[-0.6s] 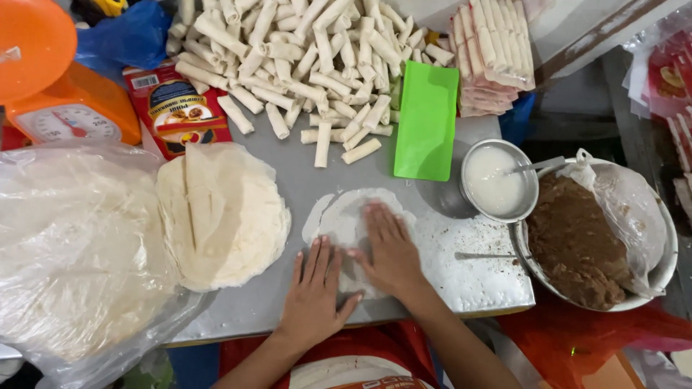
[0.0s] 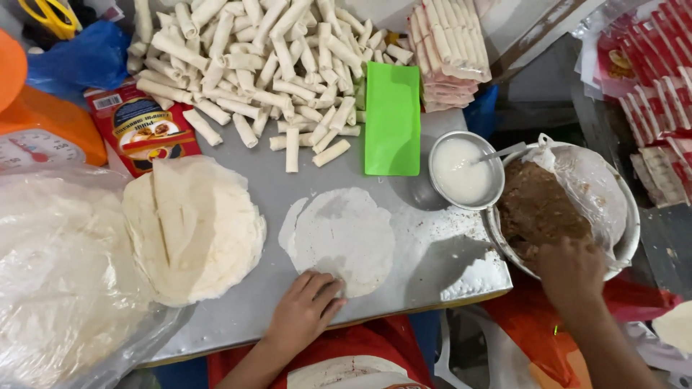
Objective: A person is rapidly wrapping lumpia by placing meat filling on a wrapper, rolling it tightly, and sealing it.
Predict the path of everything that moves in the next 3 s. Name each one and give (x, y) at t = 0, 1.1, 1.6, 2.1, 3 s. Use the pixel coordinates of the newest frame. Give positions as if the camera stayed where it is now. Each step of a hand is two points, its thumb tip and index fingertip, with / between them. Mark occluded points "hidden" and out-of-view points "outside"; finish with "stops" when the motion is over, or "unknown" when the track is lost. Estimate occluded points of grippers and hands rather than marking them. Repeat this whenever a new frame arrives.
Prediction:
metal fork: hidden (440, 242) (373, 249) (471, 218) (462, 236)
small portion of meat filling: hidden (405, 239) (338, 259) hidden hidden
left hand: (344, 300)/(341, 284) (328, 293)/(341, 283) (332, 295)/(339, 285) (346, 265)/(347, 257) (325, 256)/(335, 255)
right hand: (556, 270)/(556, 269) (487, 257)/(454, 238) (425, 261)/(376, 243) (492, 220)/(529, 245) (360, 260)/(347, 255)

